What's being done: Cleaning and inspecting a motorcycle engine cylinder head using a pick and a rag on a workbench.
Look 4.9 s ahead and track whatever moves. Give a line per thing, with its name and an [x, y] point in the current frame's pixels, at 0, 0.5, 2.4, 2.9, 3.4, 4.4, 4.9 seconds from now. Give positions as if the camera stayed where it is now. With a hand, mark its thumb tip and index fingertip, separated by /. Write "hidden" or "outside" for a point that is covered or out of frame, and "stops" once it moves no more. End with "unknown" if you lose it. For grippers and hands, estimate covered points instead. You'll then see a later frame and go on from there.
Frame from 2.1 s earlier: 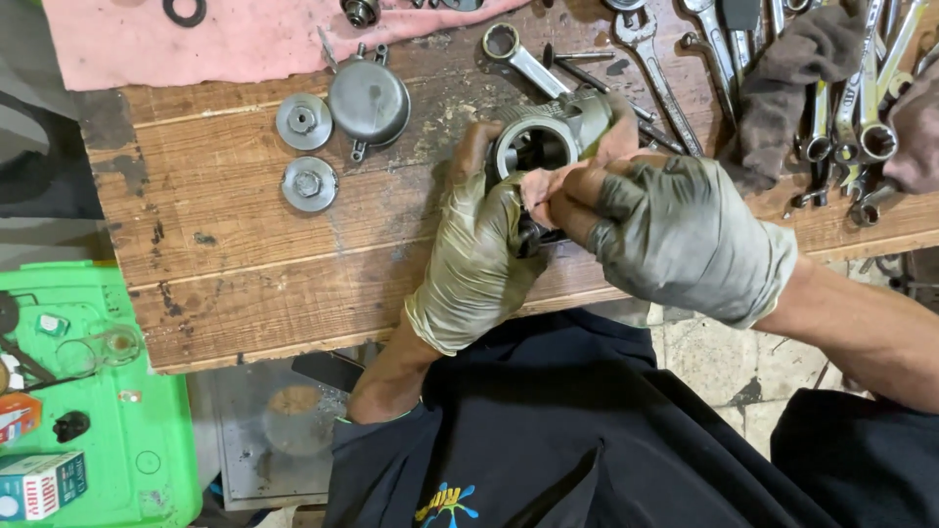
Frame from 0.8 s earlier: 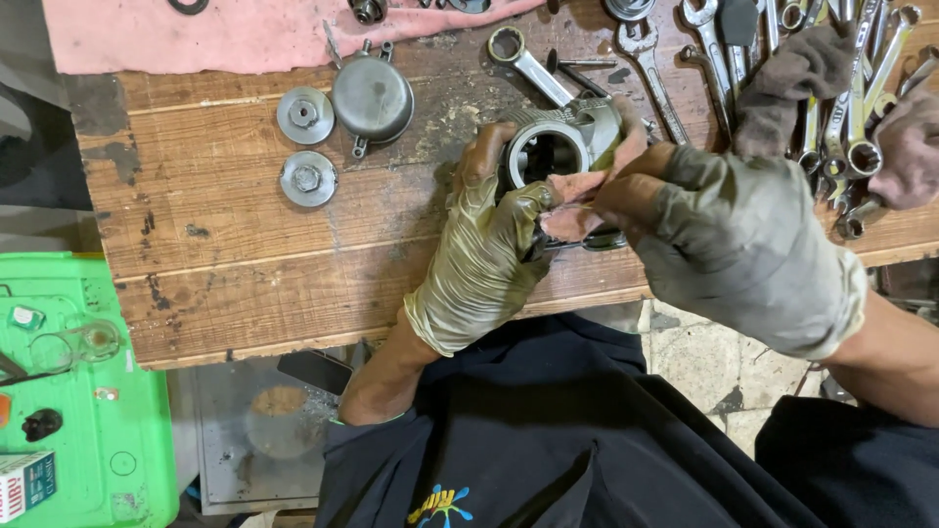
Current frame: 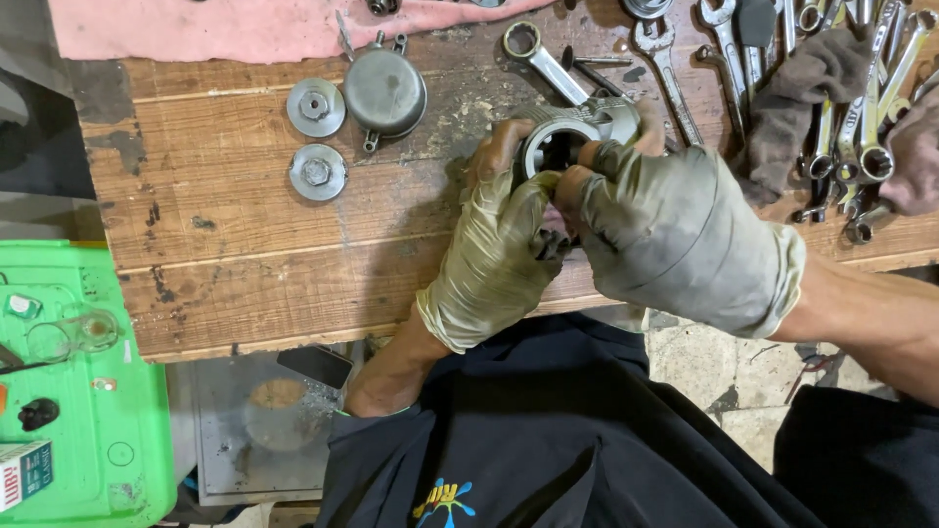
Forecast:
finned metal cylinder head: [575, 161] [585, 168] [580, 147] [589, 152] [580, 151] [573, 142] [582, 137]
small stained pink rag: [624, 158] [664, 149] [661, 133] stops
left hand: [559, 208]/[548, 174] [582, 235]/[562, 175] [573, 203]/[573, 150] [587, 228]/[572, 166] [578, 222]/[555, 163] [573, 211]/[546, 155] [589, 199]/[559, 150]
right hand: [580, 206]/[567, 193] [687, 163]/[701, 176] [631, 179]/[599, 173] [700, 210]/[710, 192] [601, 493]/outside [543, 431]/[490, 441] [561, 384]/[514, 390]

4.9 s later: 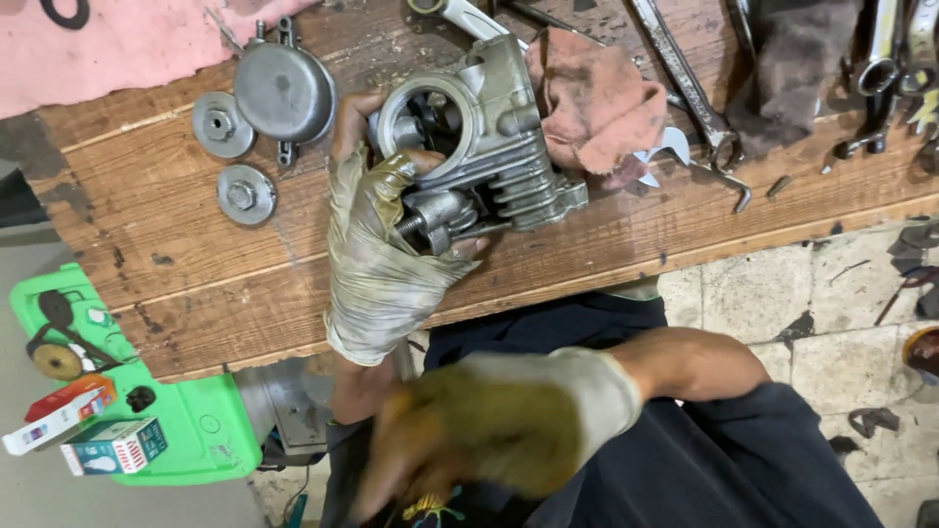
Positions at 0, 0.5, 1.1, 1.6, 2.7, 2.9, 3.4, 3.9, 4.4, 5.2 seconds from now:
thin metal pick: hidden [529, 217] [508, 212] [509, 206] [503, 199] [506, 201] [514, 206] hidden hidden hidden
left hand: [495, 220]/[438, 172] [504, 226]/[449, 177] [508, 219]/[447, 173] [488, 209]/[444, 168] [461, 200]/[445, 169] [462, 200]/[457, 169] [492, 213]/[458, 173] [473, 216]/[461, 173] [466, 204]/[456, 168] [460, 214]/[458, 168]
right hand: [422, 488]/[366, 501] [570, 240]/[560, 226] [541, 239]/[531, 213] [544, 224]/[534, 202] [537, 214]/[527, 185] [558, 183]/[540, 192] [563, 217]/[543, 196] [540, 185]/[543, 182] [542, 198]/[536, 191] [562, 192]/[538, 205]

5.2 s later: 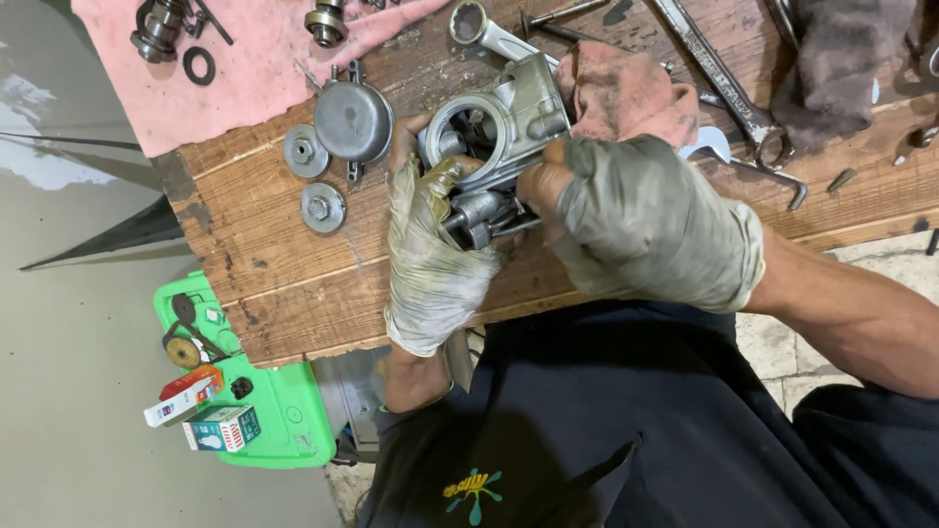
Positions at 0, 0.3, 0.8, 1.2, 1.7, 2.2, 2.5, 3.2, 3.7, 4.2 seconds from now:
left hand: [488, 217]/[482, 175] [492, 210]/[481, 174] [509, 218]/[481, 179] [500, 202]/[480, 176] [484, 202]/[479, 172] [477, 212]/[476, 169] [473, 220]/[476, 167] [481, 209]/[476, 174] [497, 204]/[481, 169] [506, 227]/[478, 176]
right hand: [573, 193]/[550, 205] [577, 185]/[554, 190] [579, 202]/[546, 190] [543, 217]/[535, 192] [553, 220]/[530, 184] [579, 184]/[547, 202] [561, 208]/[550, 206] [569, 186]/[571, 223] [539, 203]/[541, 196] [552, 186]/[560, 196]

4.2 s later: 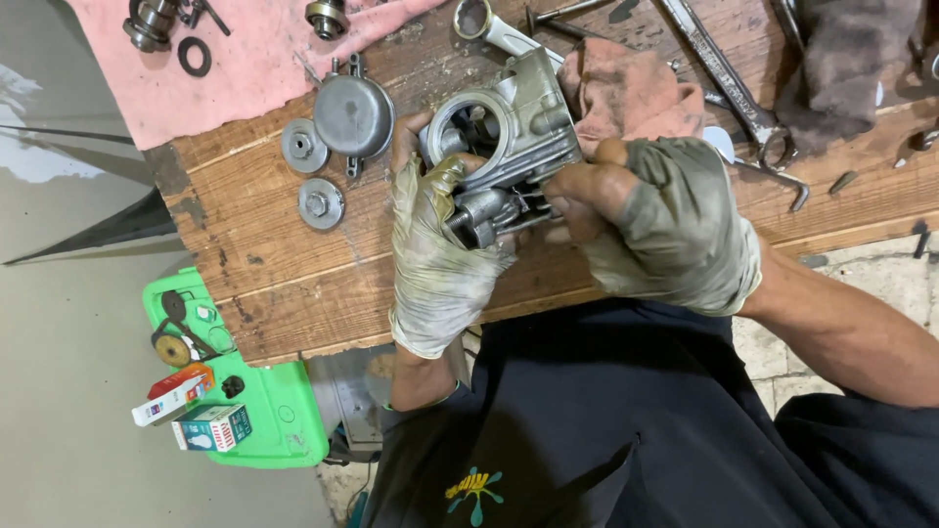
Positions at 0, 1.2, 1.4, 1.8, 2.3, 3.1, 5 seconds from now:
thin metal pick: [540, 199] [526, 216] [524, 219] hidden hidden hidden [476, 181]
left hand: [509, 224]/[482, 172] [498, 199]/[482, 169] [514, 206]/[486, 172] [505, 206]/[482, 167] [496, 207]/[483, 174] [514, 208]/[481, 170] [506, 228]/[477, 164]
right hand: [557, 182]/[565, 193] [565, 217]/[559, 217] [575, 211]/[543, 206] [538, 203]/[545, 219] [555, 205]/[527, 196] [567, 215]/[526, 206] [559, 161]/[502, 193]

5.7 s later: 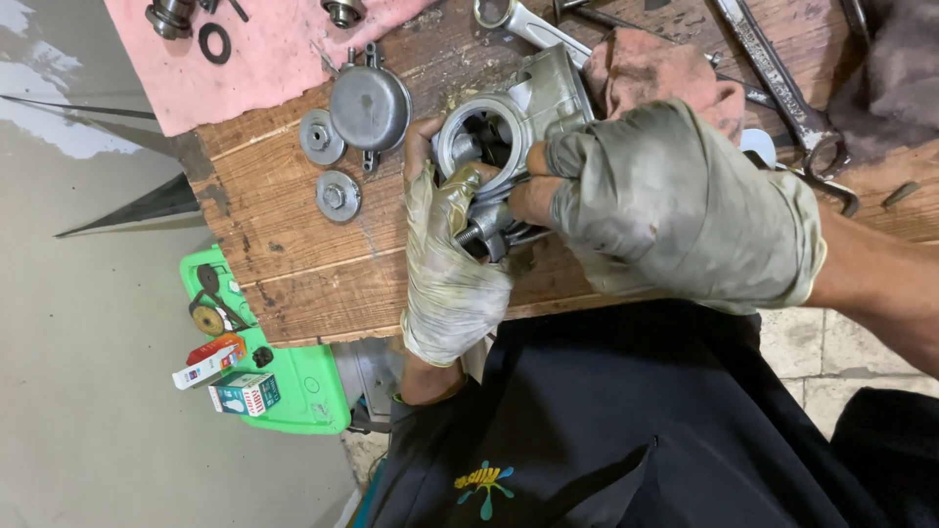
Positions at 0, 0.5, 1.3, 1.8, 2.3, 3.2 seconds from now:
finned metal cylinder head: [518, 155] [524, 158] [535, 170] [541, 176] [540, 173] [526, 169]
thin metal pick: [503, 195] [513, 217] [534, 260] [520, 234] hidden hidden
left hand: [495, 216]/[493, 167] [512, 224]/[508, 189] [519, 222]/[522, 212] [525, 225]/[527, 216] [535, 233]/[525, 212] [534, 235]/[507, 202]
right hand: [558, 227]/[556, 211] [585, 233]/[558, 232] [601, 265]/[552, 247] [599, 282]/[539, 256] [631, 237]/[568, 225] [572, 255]/[572, 248]

